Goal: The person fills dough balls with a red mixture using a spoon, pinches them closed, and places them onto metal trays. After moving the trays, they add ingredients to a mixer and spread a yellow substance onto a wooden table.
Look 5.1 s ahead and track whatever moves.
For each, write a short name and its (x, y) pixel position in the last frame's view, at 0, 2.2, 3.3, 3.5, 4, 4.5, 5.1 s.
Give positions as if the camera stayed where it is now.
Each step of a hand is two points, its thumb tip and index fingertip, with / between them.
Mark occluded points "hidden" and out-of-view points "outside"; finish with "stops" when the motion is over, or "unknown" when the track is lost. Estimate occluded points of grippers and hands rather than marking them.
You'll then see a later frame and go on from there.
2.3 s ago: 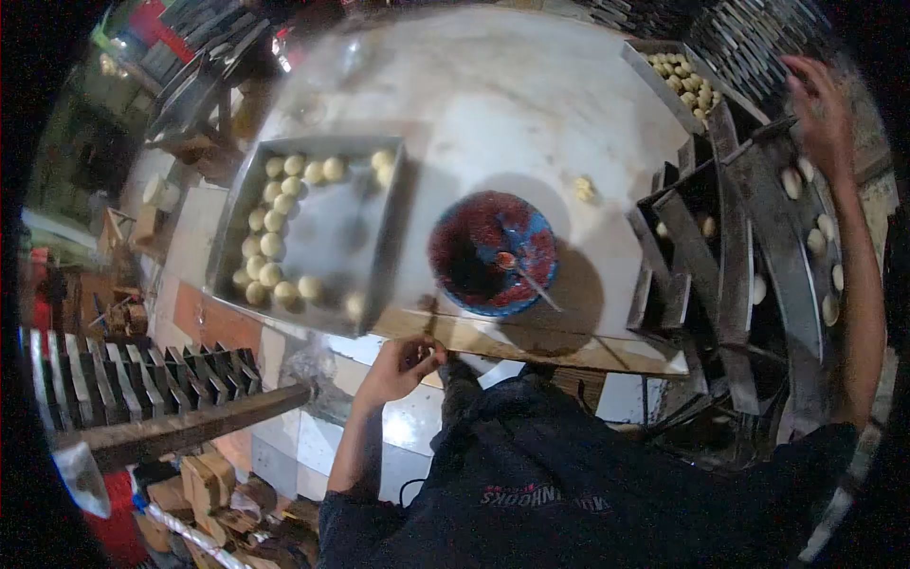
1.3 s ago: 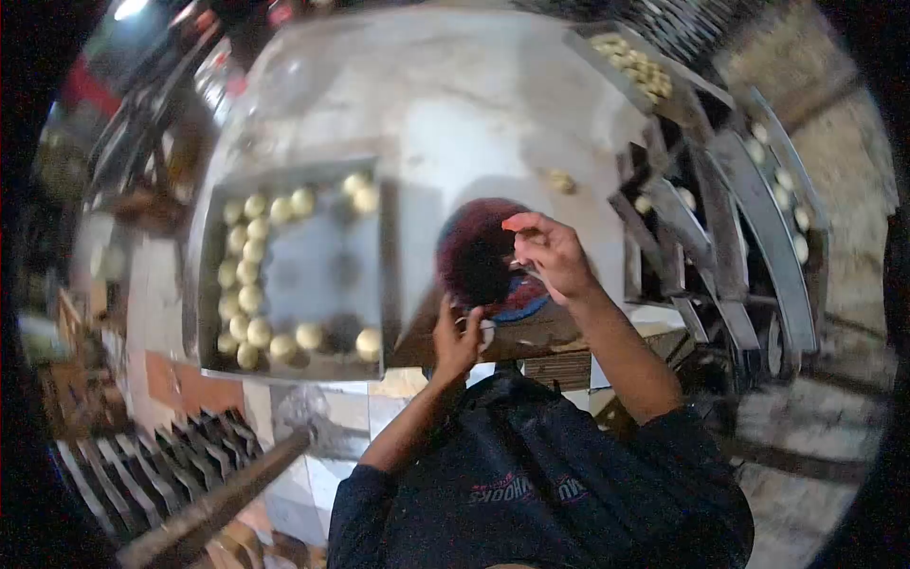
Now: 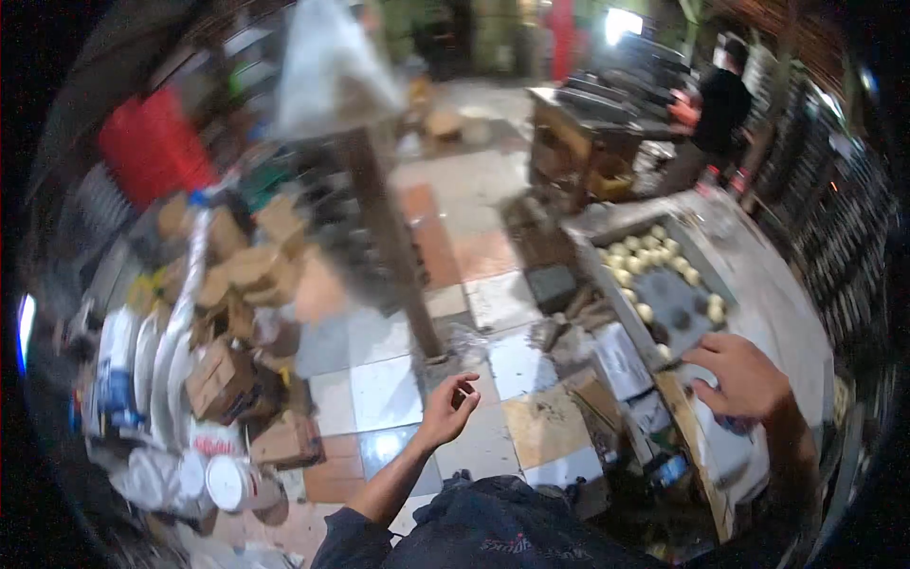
pale dough ball: (644, 313) (644, 313) (644, 313) (644, 313) (727, 360) (771, 378) (700, 399)
left hand: (475, 394)/(473, 376) (394, 406)/(397, 407) (619, 303)/(621, 302) (646, 305)/(652, 294) (724, 362)/(737, 332) (776, 379)/(775, 359) (705, 382)/(707, 398)

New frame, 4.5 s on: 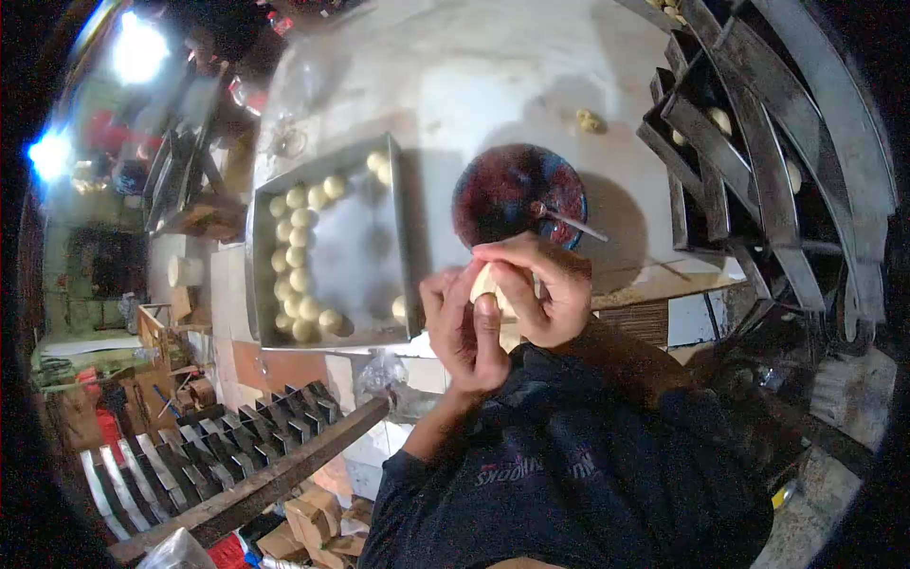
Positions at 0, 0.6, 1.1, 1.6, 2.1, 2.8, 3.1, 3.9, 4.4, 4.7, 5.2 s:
metal spoon: (566, 220) (566, 220) (547, 213) (539, 210) (519, 221) (554, 221) stops
pale dough ball: (491, 289) (449, 400) (499, 311) (514, 290) (480, 212) (397, 268) (330, 454) (460, 528) (807, 428) (874, 378) hidden
left hand: (494, 302)/(460, 249) (435, 379)/(464, 371) (492, 307)/(504, 284) (509, 286)/(520, 273) (452, 208)/(473, 198) (441, 280)/(381, 250) (342, 456)/(343, 400) (445, 541)/(471, 500) (822, 398)/(814, 379) (869, 321)/(877, 328) (759, 448)/(792, 418)
right hand: (499, 276)/(490, 241) (443, 361)/(445, 356) (572, 222)/(570, 212) (559, 202)/(552, 202) (566, 227)/(539, 207) (419, 275)/(423, 255) (350, 444)/(343, 439) (489, 511)/(484, 501) (807, 432)/(822, 390) (855, 393)/(872, 380) unknown

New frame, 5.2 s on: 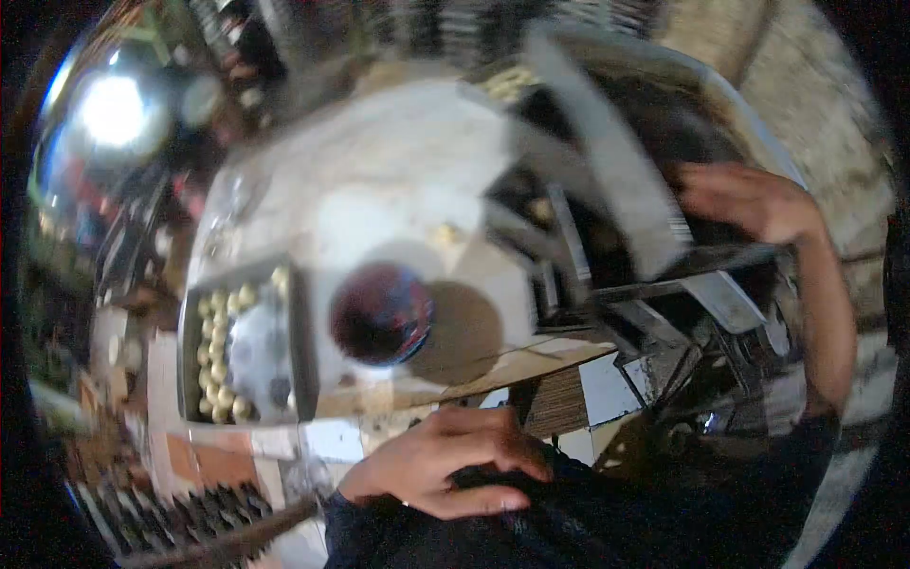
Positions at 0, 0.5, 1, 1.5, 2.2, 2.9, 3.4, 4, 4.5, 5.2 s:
metal spoon: (405, 322) (405, 322) (405, 322) (405, 322) (398, 329) (402, 312) (382, 336) hidden hidden hidden
pale dough ball: hidden (314, 400) (391, 355) (400, 429) (344, 455) (329, 383) (344, 332) (305, 358) (247, 518) (303, 556)
left hand: (532, 482)/(557, 449) (304, 401)/(297, 399) (374, 387)/(332, 330) (381, 465)/(334, 415) (302, 456)/(326, 442) (301, 374)/(322, 359) (315, 322)/(332, 314) (277, 363)/(286, 343) (233, 535)/(216, 492) outside/(291, 553)
right hand: (700, 202)/(671, 175) (563, 332)/(565, 282) (373, 372)/(372, 339) (381, 425)/(371, 399) (373, 366)/(387, 360) (409, 312)/(398, 303) (402, 324)/(380, 314) (317, 342)/(314, 342) (239, 519)/(230, 513) (307, 568)/(294, 559)

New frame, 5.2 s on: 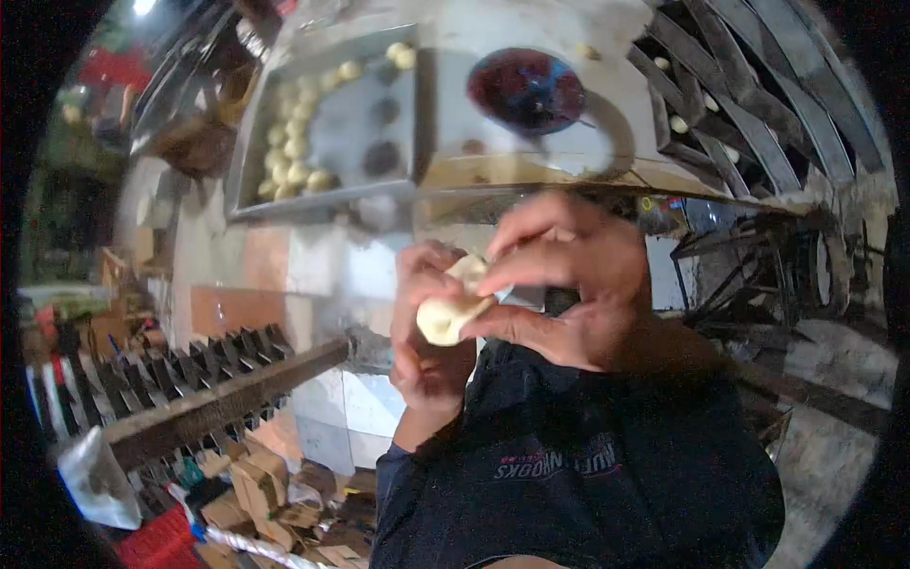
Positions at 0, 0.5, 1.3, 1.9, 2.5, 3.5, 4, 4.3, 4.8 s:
metal spoon: hidden hidden (553, 114) (553, 114) (553, 114) (555, 111) (556, 109) (542, 99) (531, 94)
pale dough ball: (449, 310) (739, 197) hidden hidden hidden hidden hidden hidden hidden
pale dough ball: (320, 181) (320, 181) (320, 181) (430, 201) (480, 105) (445, 224) (475, 207) (496, 178) (481, 135)
left hand: (418, 356)/(457, 282) (816, 199)/(781, 114) (840, 157)/(837, 133) (441, 160)/(438, 146) (479, 99)/(455, 70) (440, 217)/(452, 204) (446, 166)/(474, 159) (493, 142)/(501, 140) (480, 91)/(489, 92)
right hand: (489, 309)/(492, 270) (810, 200)/(808, 175) unknown

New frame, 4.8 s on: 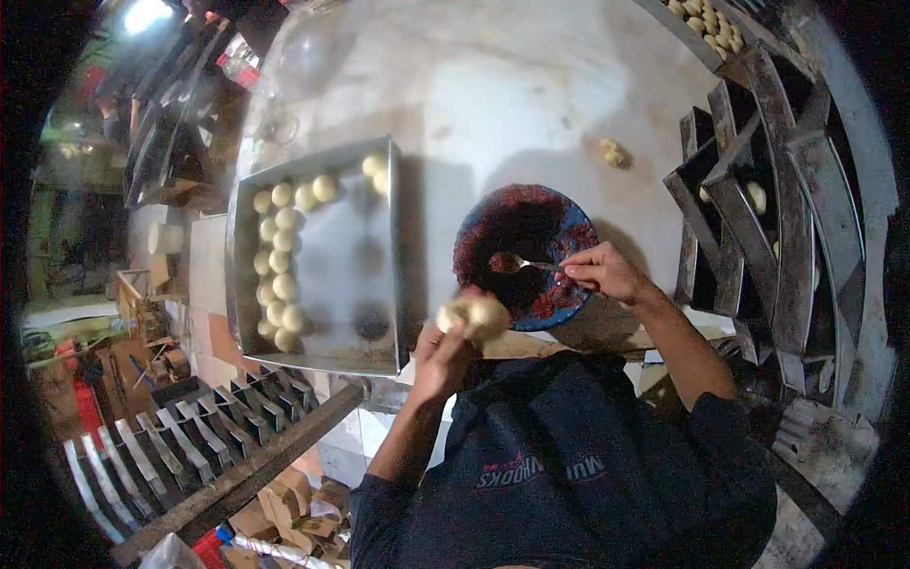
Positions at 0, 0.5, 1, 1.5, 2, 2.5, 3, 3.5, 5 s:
metal spoon: (535, 265) (542, 275) (553, 299) stops
pale dough ball: (473, 316) (453, 285) (397, 384) (376, 549) outside (747, 535) hidden hidden hidden
pale dough ball: (324, 188) (324, 188) (324, 188) (324, 188) (324, 188) (324, 188) (324, 188) (324, 188) (577, 385)
left hand: (464, 318)/(479, 295) (432, 282)/(452, 264) (445, 389)/(376, 359) (388, 548)/(381, 530) outside/(462, 566) (772, 527)/(787, 503) (823, 469)/(842, 442) (617, 462)/(630, 443) (590, 516)/(578, 457)
right hand: (569, 268)/(562, 272) (573, 292)/(560, 274) (419, 393)/(420, 372) (393, 537)/(390, 526) outside (749, 524)/(768, 514) unknown

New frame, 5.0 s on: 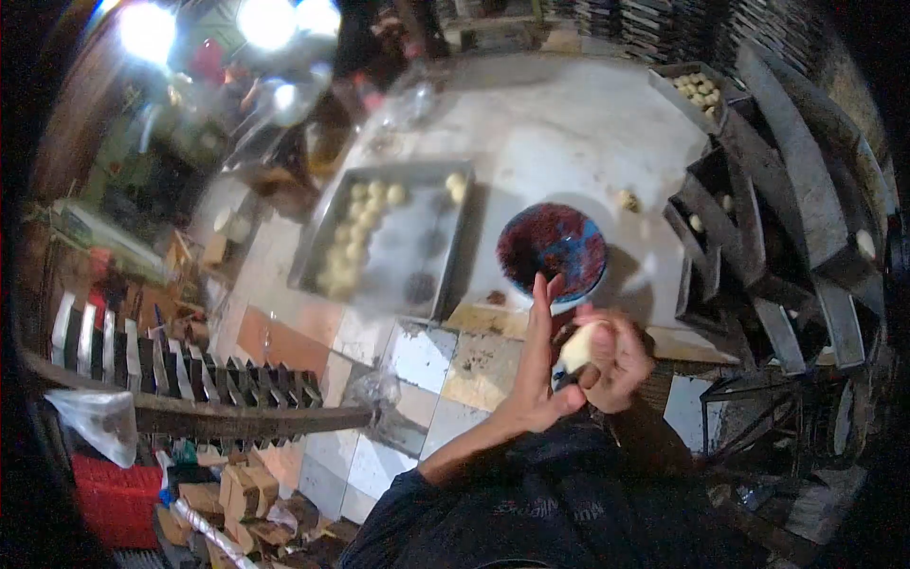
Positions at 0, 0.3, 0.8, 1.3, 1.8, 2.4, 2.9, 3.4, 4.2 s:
metal spoon: (567, 277) (567, 277) (569, 275) (558, 242) (537, 255) (570, 277) stops
pale dough ball: (580, 349) (462, 371) (505, 344) (529, 330) (509, 284) (489, 274) (409, 377) (414, 410) (741, 354)
left hand: (581, 366)/(569, 296) (427, 371)/(450, 361) (465, 317)/(493, 310) (520, 292)/(533, 289) (486, 233)/(504, 230) (480, 246)/(477, 231) (353, 383)/(359, 341) (328, 435)/(361, 402) (825, 343)/(815, 325)
right hand: (583, 325)/(579, 307) (444, 346)/(443, 329) (575, 275)/(592, 272) (577, 260)/(573, 251) (571, 262)/(559, 248) (497, 252)/(499, 240) (377, 364)/(382, 341) (370, 428)/(360, 408) (821, 379)/(839, 338)

